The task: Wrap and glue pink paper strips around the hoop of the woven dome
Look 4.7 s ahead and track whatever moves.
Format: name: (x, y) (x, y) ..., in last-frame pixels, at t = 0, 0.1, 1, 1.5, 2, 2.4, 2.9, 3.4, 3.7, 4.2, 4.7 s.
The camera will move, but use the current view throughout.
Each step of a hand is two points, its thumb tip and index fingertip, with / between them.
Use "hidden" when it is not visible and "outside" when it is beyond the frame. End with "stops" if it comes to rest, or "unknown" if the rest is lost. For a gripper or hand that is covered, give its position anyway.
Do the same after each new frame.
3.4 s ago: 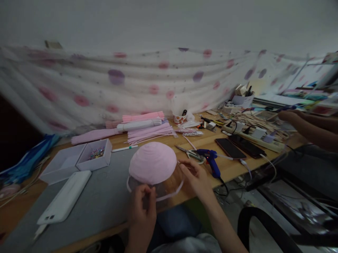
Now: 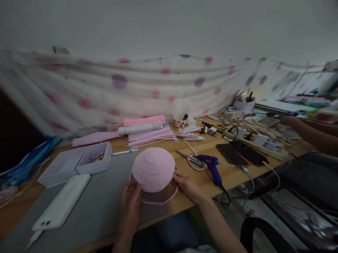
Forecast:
pink woven dome with hoop: (153, 172) (153, 172) (153, 173) (152, 174) (152, 175) (152, 175) (153, 175) (153, 174) (155, 166) (160, 156) (160, 156)
blue hot glue gun: (211, 166) (211, 166) (211, 166) (211, 166) (211, 166) (211, 166) (211, 166) (211, 166) (211, 166) (211, 162) (224, 163)
left hand: (142, 185)/(136, 184) (150, 189)/(138, 185) (154, 191)/(143, 187) (154, 191)/(142, 187) (154, 191)/(142, 187) (155, 191)/(143, 188) (155, 191)/(142, 187) (155, 191)/(142, 188) (157, 181)/(144, 178) (165, 174)/(153, 172) (161, 173)/(153, 173)
right hand: (171, 174)/(165, 179) (171, 174)/(164, 177) (174, 175)/(174, 181) (175, 193)/(171, 194) (177, 201)/(177, 207) (179, 191)/(182, 199) (180, 195)/(177, 199) (180, 186)/(180, 192) (181, 176)/(179, 179) (206, 164)/(210, 168) (219, 160)/(220, 166)

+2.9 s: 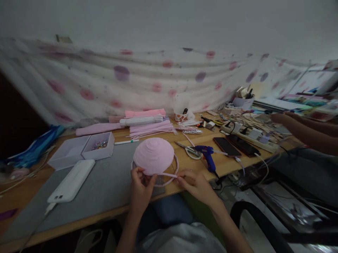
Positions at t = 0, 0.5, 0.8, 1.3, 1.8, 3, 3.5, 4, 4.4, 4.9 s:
pink woven dome with hoop: (154, 159) (154, 158) (156, 151) (160, 144) (160, 144) (162, 147) stops
blue hot glue gun: (207, 155) (207, 155) (207, 155) (207, 152) (219, 152) (225, 156) (244, 157) (255, 161) (221, 159) (182, 154)
short pink strip: (189, 139) (189, 139) (189, 139) (189, 139) (189, 139) (196, 144) (198, 145) (201, 141) (204, 139) (204, 139)
left hand: (155, 174)/(144, 171) (156, 175)/(144, 172) (157, 166)/(145, 164) (164, 161)/(153, 159) (161, 161)/(153, 160) (194, 151)/(196, 149) (196, 143)/(197, 146) unknown
right hand: (178, 177)/(175, 181) (178, 171)/(177, 176) (179, 162)/(177, 165) (202, 154)/(206, 157) (214, 150)/(215, 156) (221, 153)/(216, 159) (240, 155)/(234, 159) (249, 157)/(243, 161) (219, 158)/(213, 161) (185, 150)/(180, 153)

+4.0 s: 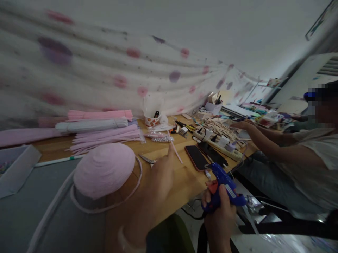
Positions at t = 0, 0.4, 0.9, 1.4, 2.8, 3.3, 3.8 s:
pink woven dome with hoop: (105, 173) (105, 173) (105, 173) (105, 173) (113, 177) (101, 171) (109, 165)
blue hot glue gun: (224, 187) (184, 190) (125, 189) (160, 173) (161, 160) (154, 163) (155, 191)
long pink strip: (52, 207) (52, 207) (52, 207) outside outside outside (21, 252)
short pink strip: (157, 153) (143, 149) stops
right hand: (217, 181)/(211, 183) (183, 188)/(176, 188) (136, 180)/(131, 182) (160, 168)/(159, 169) (162, 155)/(159, 157) (151, 156)/(153, 160) (149, 193)/(151, 192)

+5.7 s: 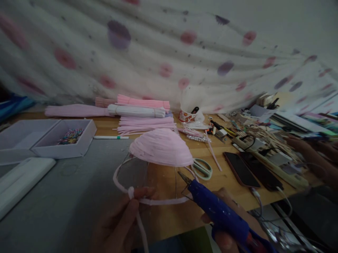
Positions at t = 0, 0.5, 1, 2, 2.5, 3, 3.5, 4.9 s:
pink woven dome with hoop: (160, 155) (160, 157) (160, 156) (150, 156) (149, 157) (144, 156) (138, 155) (138, 156)
blue hot glue gun: (222, 214) (223, 214) (221, 215) (236, 179) (225, 175) stops
long pink strip: (140, 223) (142, 226) (142, 225) (127, 228) (127, 229) (100, 234) outside (103, 167)
left hand: (139, 195)/(143, 192) (139, 198)/(142, 195) (140, 198)/(143, 196) (118, 196)/(116, 193) (117, 190)/(113, 186) (99, 180)/(103, 173) (56, 201)/(72, 199) (92, 177)/(100, 175)
right hand: (226, 238)/(202, 208) (217, 228)/(211, 217) (216, 234)/(210, 220) (223, 173)/(223, 180) (232, 191)/(236, 193) (169, 186)/(168, 181) (151, 190)/(156, 183) (140, 193)/(148, 187)

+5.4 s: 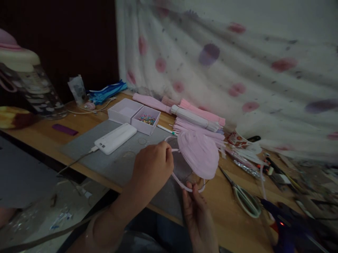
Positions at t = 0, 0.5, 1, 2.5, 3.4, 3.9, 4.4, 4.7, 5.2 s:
pink woven dome with hoop: (197, 155) (196, 156) (214, 161) (200, 168) (204, 171) (206, 174) (206, 175) (206, 174) (209, 167)
long pink strip: (175, 150) (174, 154) (181, 156) (215, 206) (215, 195) (211, 201) (211, 203) (210, 203) (220, 197)
left hand: (168, 150)/(169, 152) (166, 156)/(167, 161) (177, 155)/(179, 165) (197, 201)/(204, 193) (174, 172)/(175, 171) (187, 188)/(188, 186) (187, 187)/(187, 183) (186, 188)/(187, 184) (192, 184)/(194, 188)

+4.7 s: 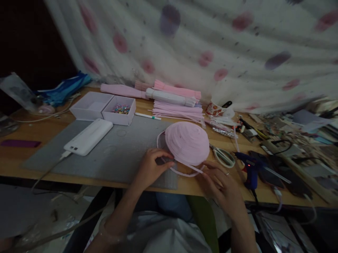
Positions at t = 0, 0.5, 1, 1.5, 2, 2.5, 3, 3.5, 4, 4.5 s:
pink woven dome with hoop: (186, 145) (187, 139) (195, 136) (197, 138) (195, 139) (196, 138) (201, 139) (235, 139) (227, 133) (222, 131)
long pink strip: (193, 168) (201, 161) (211, 162) (211, 164) (208, 165) (209, 164) (212, 165) (232, 188) (217, 188) (211, 189)
left hand: (172, 163)/(172, 159) (175, 157)/(177, 160) (188, 148)/(188, 149) (190, 147)/(186, 149) (189, 146)/(185, 151) (190, 143)/(186, 145) (186, 143)/(190, 148) (219, 148)/(222, 152) (231, 149)/(236, 155) (234, 150)/(235, 154)
right hand: (204, 175)/(201, 176) (208, 165)/(206, 168) (217, 166)/(213, 167) (217, 168)/(213, 169) (216, 168)/(210, 169) (215, 167)/(210, 167) (218, 168)/(213, 168) (251, 171)/(243, 161) (235, 159)/(235, 161) (236, 157)/(235, 162)

